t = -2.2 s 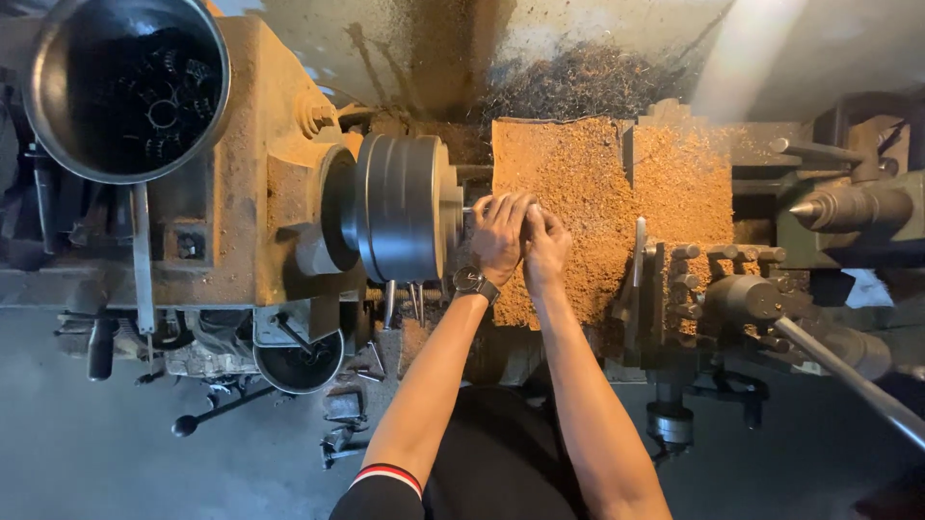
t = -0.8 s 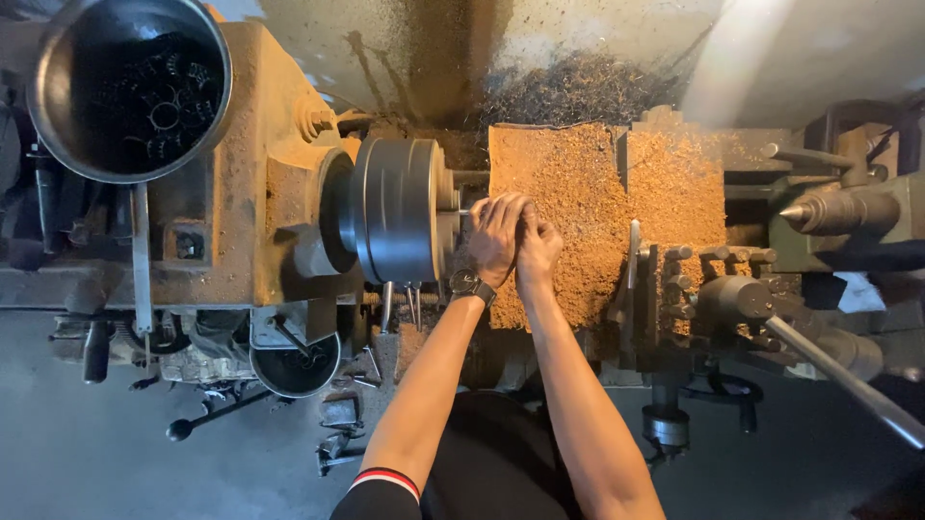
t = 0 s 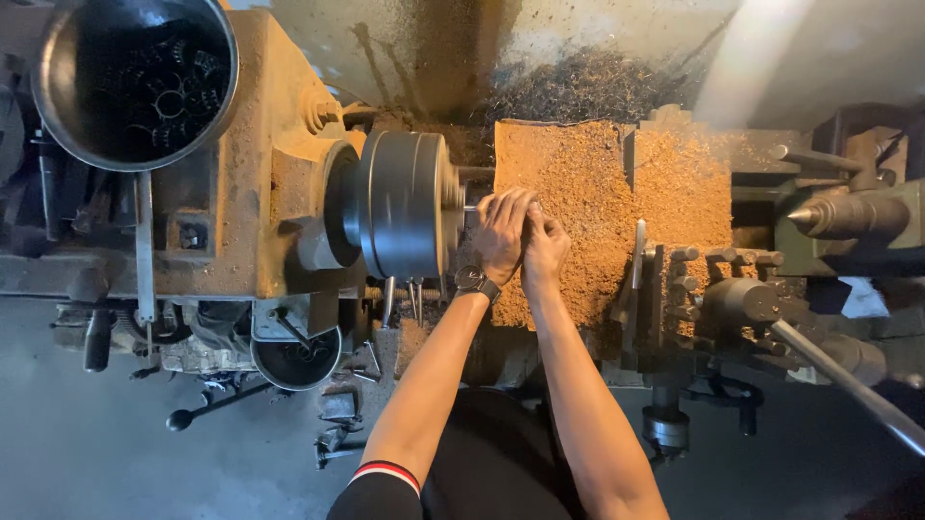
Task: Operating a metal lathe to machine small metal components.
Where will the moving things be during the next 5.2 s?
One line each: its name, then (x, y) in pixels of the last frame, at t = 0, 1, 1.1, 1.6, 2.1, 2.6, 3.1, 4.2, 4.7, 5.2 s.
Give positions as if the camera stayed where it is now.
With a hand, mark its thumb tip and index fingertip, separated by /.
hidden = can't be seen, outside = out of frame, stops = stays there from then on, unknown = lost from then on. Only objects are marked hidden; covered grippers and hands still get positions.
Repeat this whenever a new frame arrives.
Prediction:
small metal bearing cage: (532, 207) (532, 210) (564, 232) (567, 280) (550, 274) (535, 209) stops
left hand: (526, 210)/(529, 191) (524, 228)/(528, 198) (531, 260)/(531, 233) (538, 285)/(553, 282) (544, 286)/(545, 278) (533, 232)/(521, 193) (529, 209)/(532, 190) stops
right hand: (537, 208)/(527, 209) (547, 202)/(534, 217) (561, 221)/(557, 225) (559, 291)/(579, 266) (565, 288)/(563, 267) (548, 216)/(543, 211) (537, 208)/(530, 208) stops

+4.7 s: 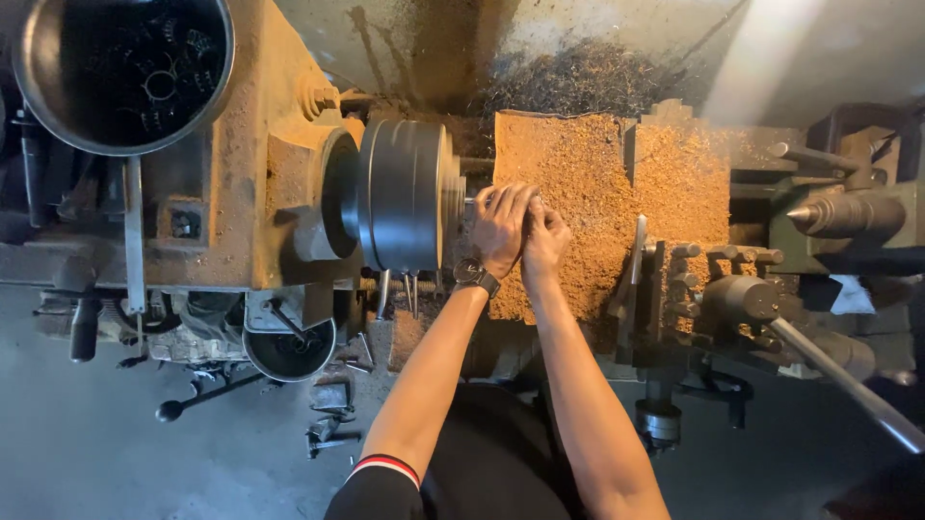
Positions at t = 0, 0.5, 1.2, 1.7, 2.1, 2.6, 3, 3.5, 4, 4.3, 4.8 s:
small metal bearing cage: (533, 199) (534, 200) (535, 201) (534, 199) (534, 198) (535, 198) (536, 198) (552, 248) (574, 318) (571, 323) (512, 332)
left hand: (525, 201)/(531, 184) (523, 200)/(529, 182) (531, 201)/(534, 184) (526, 203)/(531, 183) (526, 203)/(531, 184) (527, 203)/(532, 184) (526, 201)/(532, 182) (520, 212)/(523, 186) (539, 322)/(543, 310) (548, 326)/(552, 316) (499, 341)/(503, 332)
right hand: (538, 200)/(527, 204) (538, 199)/(528, 207) (538, 201)/(529, 201) (536, 203)/(525, 206) (538, 199)/(527, 201) (538, 200)/(528, 207) (536, 199)/(524, 204) (542, 192)/(526, 209) (563, 326)/(585, 302) (560, 333)/(584, 310) (507, 351)/(512, 323)

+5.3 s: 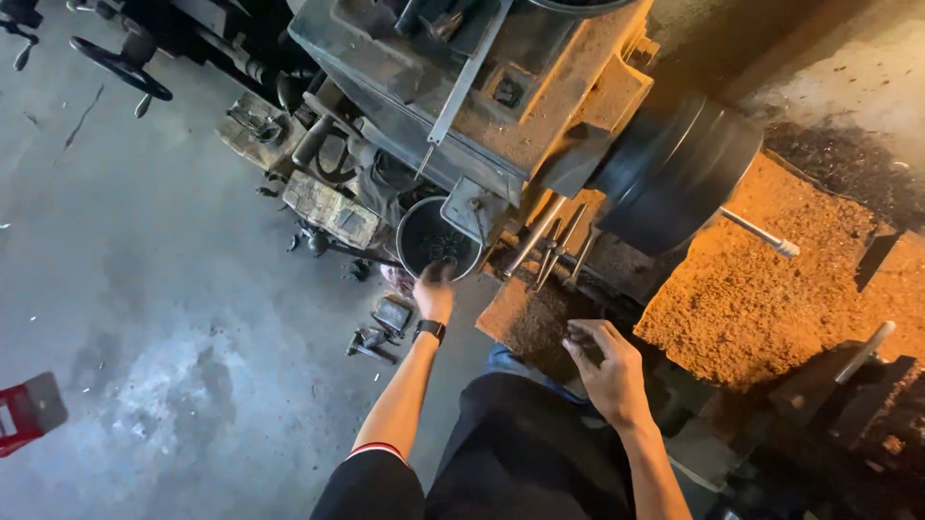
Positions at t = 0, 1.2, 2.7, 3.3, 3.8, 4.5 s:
small metal bearing cage: hidden hidden (768, 350) (781, 252) (780, 246) (787, 245)
left hand: (450, 270)/(443, 267) outside (766, 342)/(780, 325) (762, 271)/(792, 228) (779, 244)/(794, 232) (788, 249)/(798, 233)
right hand: (568, 343)/(573, 322) (699, 329)/(709, 308) (759, 361)/(778, 341) (788, 260)/(782, 248) (778, 251)/(764, 246) (787, 252)/(775, 243)

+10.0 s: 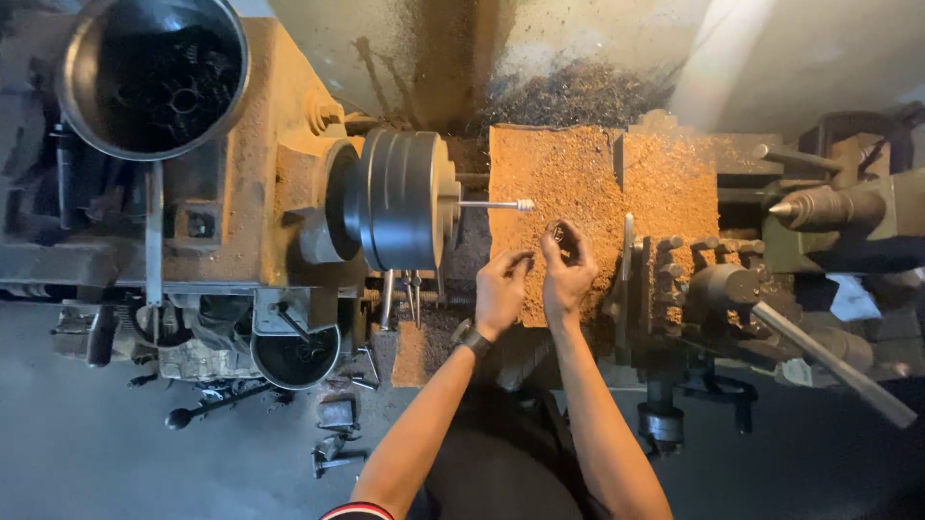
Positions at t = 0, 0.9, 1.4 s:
small metal bearing cage: (558, 234) (540, 243) (530, 206)
left hand: (526, 259)/(530, 245) (532, 257)/(536, 245) (520, 214)/(524, 190)
right hand: (549, 235)/(556, 222) (543, 255)/(543, 241) (528, 209)/(526, 198)

